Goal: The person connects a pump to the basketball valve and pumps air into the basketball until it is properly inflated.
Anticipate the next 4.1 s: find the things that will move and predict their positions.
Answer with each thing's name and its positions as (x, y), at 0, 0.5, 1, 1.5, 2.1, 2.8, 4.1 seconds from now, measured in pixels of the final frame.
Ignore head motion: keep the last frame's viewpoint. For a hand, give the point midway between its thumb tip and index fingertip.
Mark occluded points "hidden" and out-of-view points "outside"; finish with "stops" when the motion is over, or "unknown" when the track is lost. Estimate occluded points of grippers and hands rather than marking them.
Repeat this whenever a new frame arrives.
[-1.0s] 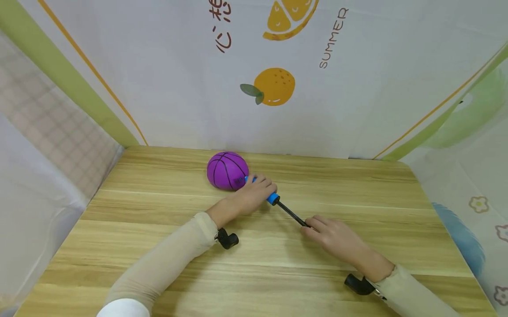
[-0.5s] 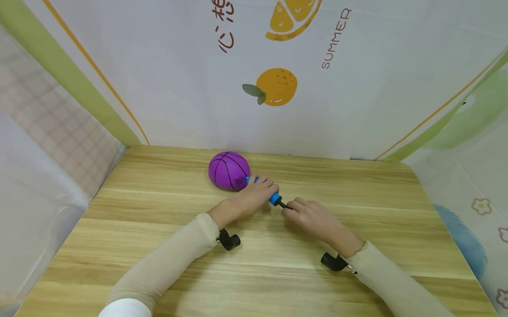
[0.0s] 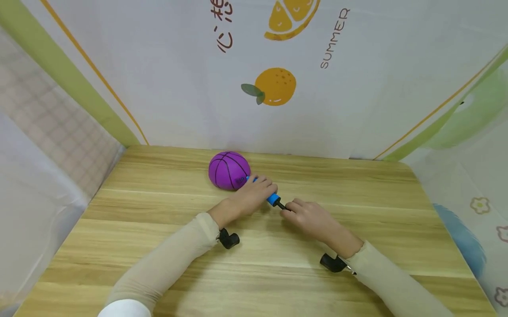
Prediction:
right hand: (282, 214) (298, 229) (299, 228) (280, 212) (285, 220) (303, 233) (290, 221)

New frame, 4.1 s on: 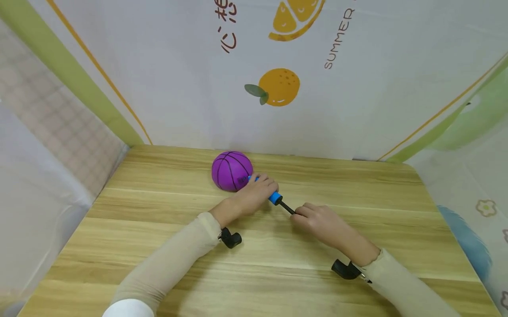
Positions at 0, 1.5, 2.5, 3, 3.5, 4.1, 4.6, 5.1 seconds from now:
right hand: (293, 221) (282, 210) (305, 231) (286, 216) (280, 211) (300, 231) (298, 226) (278, 211)

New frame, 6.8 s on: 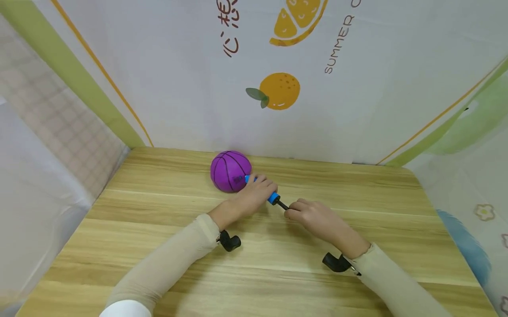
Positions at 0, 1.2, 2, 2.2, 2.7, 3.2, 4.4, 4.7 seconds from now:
right hand: (286, 218) (305, 235) (280, 212) (278, 211) (292, 228) (300, 232) (281, 222) (294, 233)

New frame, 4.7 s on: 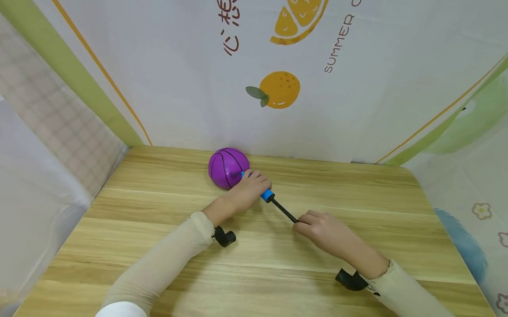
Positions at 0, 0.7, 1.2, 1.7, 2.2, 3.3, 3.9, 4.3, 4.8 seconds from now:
right hand: (293, 232) (282, 218) (276, 210) (296, 229) (295, 224) (287, 222) (297, 227) (281, 216) (277, 213)

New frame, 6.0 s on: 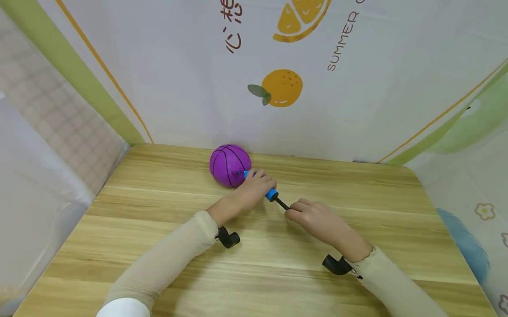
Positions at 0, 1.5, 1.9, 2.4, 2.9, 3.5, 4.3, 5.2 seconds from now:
right hand: (286, 218) (297, 228) (279, 213) (281, 218) (301, 234) (286, 220) (286, 223) (283, 216)

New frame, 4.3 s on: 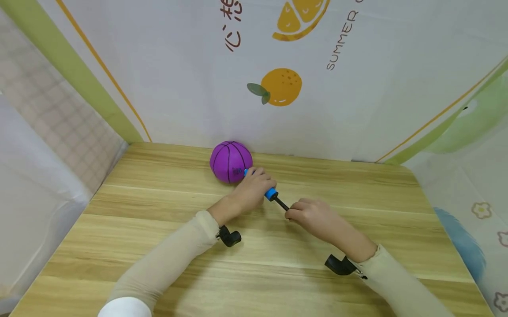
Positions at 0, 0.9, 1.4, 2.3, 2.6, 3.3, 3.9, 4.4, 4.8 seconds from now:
right hand: (285, 221) (282, 214) (275, 210) (292, 222) (281, 211) (287, 220) (297, 228) (283, 211) (277, 207)

